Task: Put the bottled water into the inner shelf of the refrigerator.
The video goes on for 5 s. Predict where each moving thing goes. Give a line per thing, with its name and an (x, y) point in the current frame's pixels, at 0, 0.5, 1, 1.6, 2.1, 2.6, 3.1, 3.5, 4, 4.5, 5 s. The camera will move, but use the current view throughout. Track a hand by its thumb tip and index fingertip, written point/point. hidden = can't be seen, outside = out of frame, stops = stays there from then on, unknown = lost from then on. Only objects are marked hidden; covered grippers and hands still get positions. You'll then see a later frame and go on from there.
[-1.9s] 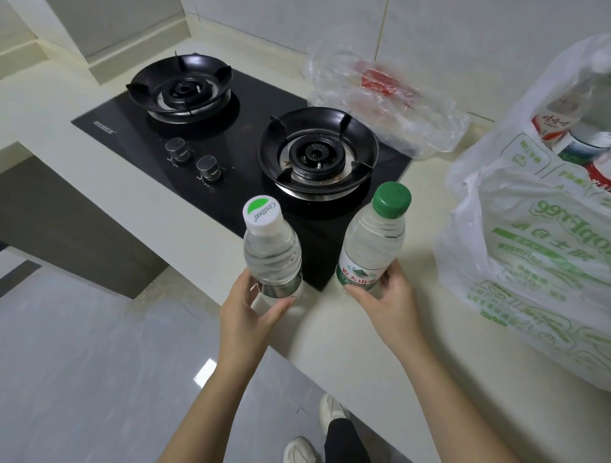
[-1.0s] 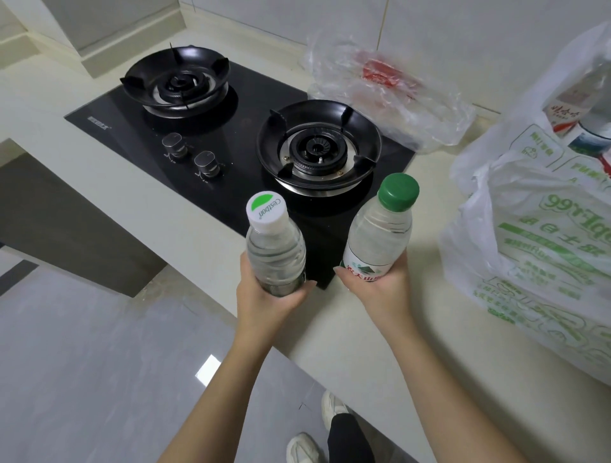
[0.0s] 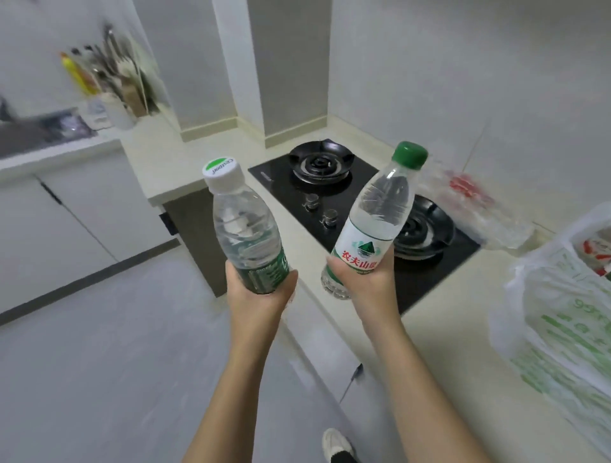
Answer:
white-capped water bottle with dark green label: (252, 243) outside hidden hidden hidden hidden hidden hidden hidden hidden hidden
green-capped water bottle with white and green label: (371, 224) (144, 188) outside hidden hidden hidden hidden hidden hidden hidden hidden
left hand: (293, 276)/(264, 252) (51, 297)/outside outside unknown
right hand: (327, 262)/(358, 234) (106, 241)/(128, 206) outside unknown

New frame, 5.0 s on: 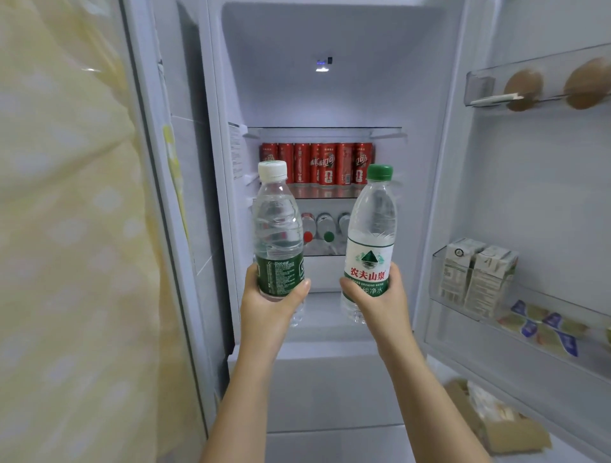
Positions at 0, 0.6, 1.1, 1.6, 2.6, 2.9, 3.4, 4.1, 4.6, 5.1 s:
white-capped water bottle with dark green label: (279, 246) (304, 250) (304, 275) (306, 270) (306, 273) stops
green-capped water bottle with white and green label: (369, 246) (355, 240) (341, 261) (337, 258) (353, 212) (357, 216) (359, 221) (356, 220) (346, 205) (346, 205)
left hand: (307, 284)/(284, 268) (323, 269)/(302, 255) (319, 292)/(302, 280) (316, 276)/(299, 268) (313, 241)/(311, 243) (312, 241)/(310, 243) (312, 240)/(310, 243) (313, 242)/(310, 244) (319, 260)/(310, 248) (322, 293)/(312, 274)
right hand: (342, 281)/(364, 261) (338, 270)/(354, 255) (330, 293)/(343, 279) (331, 271)/(346, 261) (361, 191)/(368, 199) (367, 208)/(372, 214) (369, 231)/(376, 226) (365, 232)/(370, 223) (317, 219)/(320, 222) (304, 240)/(311, 240)

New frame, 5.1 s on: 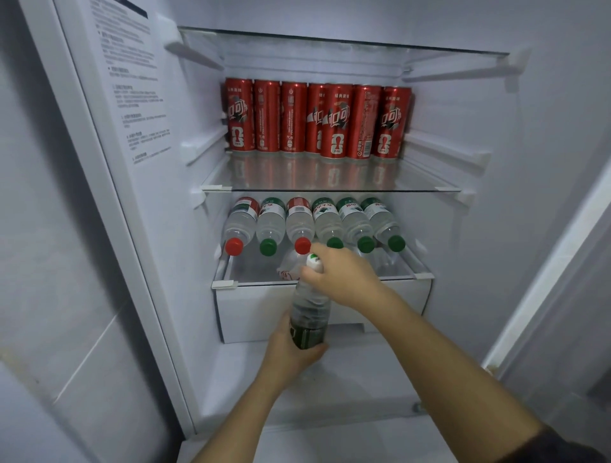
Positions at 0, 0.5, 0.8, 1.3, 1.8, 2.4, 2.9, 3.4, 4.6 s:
white-capped water bottle with dark green label: (309, 317) (340, 264) (368, 230) (381, 207) (377, 206) (373, 201) (377, 204) stops
left hand: (328, 346)/(311, 312) (327, 283)/(328, 243) (346, 241)/(319, 192) (344, 250)/(335, 210) (344, 234)/(331, 216) (343, 230)/(329, 219) (338, 225)/(324, 224) (292, 219)/(279, 219) (342, 294)/(340, 281)
right hand: (301, 266)/(312, 261) (392, 242)/(394, 264) (409, 241)/(404, 244) (392, 218)/(384, 220) (384, 214)/(389, 204) (378, 204)/(377, 200) (395, 206)/(391, 205) (337, 220)/(334, 214) (379, 320)/(388, 296)

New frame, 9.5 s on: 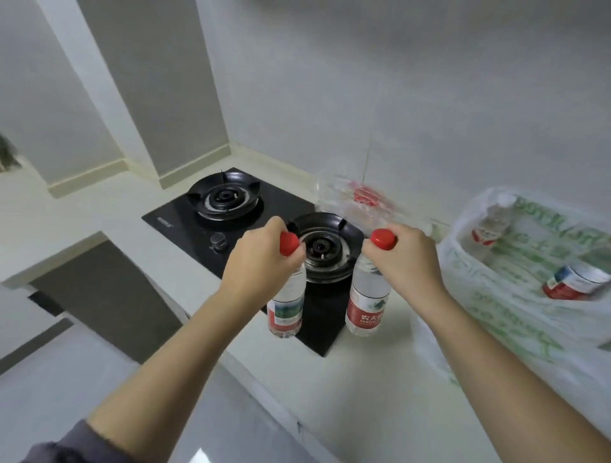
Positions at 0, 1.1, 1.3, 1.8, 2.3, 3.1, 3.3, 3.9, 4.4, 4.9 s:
red-capped water bottle with landscape picture label: (287, 294) (280, 326) (279, 321) (272, 317) (277, 316) outside outside hidden hidden hidden
red-capped water bottle with red and white label: (369, 291) (363, 319) (366, 316) (371, 310) (372, 308) (208, 274) (55, 287) hidden hidden hidden
left hand: (304, 241)/(285, 240) (302, 324)/(282, 297) (301, 331)/(278, 301) (300, 345)/(282, 324) (300, 343)/(282, 325) (65, 400)/outside outside unknown
right hand: (369, 244)/(383, 255) (344, 306)/(359, 292) (340, 319)/(365, 299) (335, 340)/(356, 328) (338, 334)/(355, 327) (125, 377)/(178, 302) outside/(2, 337) unknown

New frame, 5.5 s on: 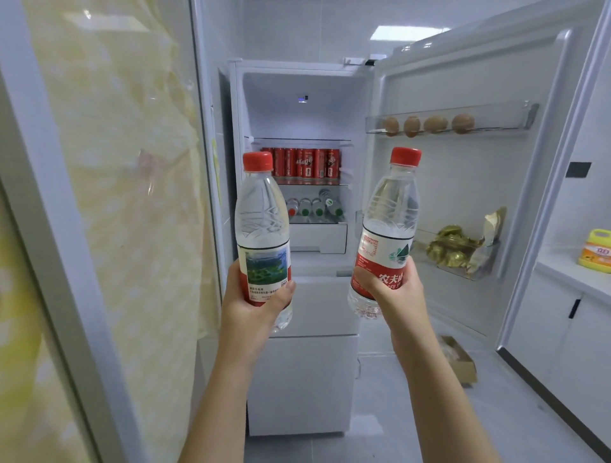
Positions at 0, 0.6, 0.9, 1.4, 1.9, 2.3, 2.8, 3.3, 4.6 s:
red-capped water bottle with landscape picture label: (264, 242) (265, 233) (275, 217) (288, 208) (282, 206) (274, 204) (282, 234) (284, 237) (283, 232)
red-capped water bottle with red and white label: (387, 235) (364, 227) (350, 211) (343, 203) (330, 203) (314, 201) (313, 230) (313, 234) (313, 211)
left hand: (294, 284)/(269, 259) (288, 266)/(270, 247) (295, 243)/(278, 228) (304, 228)/(289, 217) (295, 224)/(284, 213) (285, 220)/(274, 208) (290, 245)/(279, 237) (292, 249)/(281, 239) (289, 214)/(287, 215)
right hand: (355, 271)/(376, 250) (339, 255)/(355, 239) (332, 235)/(343, 223) (330, 222)/(340, 213) (317, 219)/(328, 210) (301, 215)/(311, 206) (302, 243)/(311, 234) (303, 248)/(310, 238) (318, 197)/(323, 198)

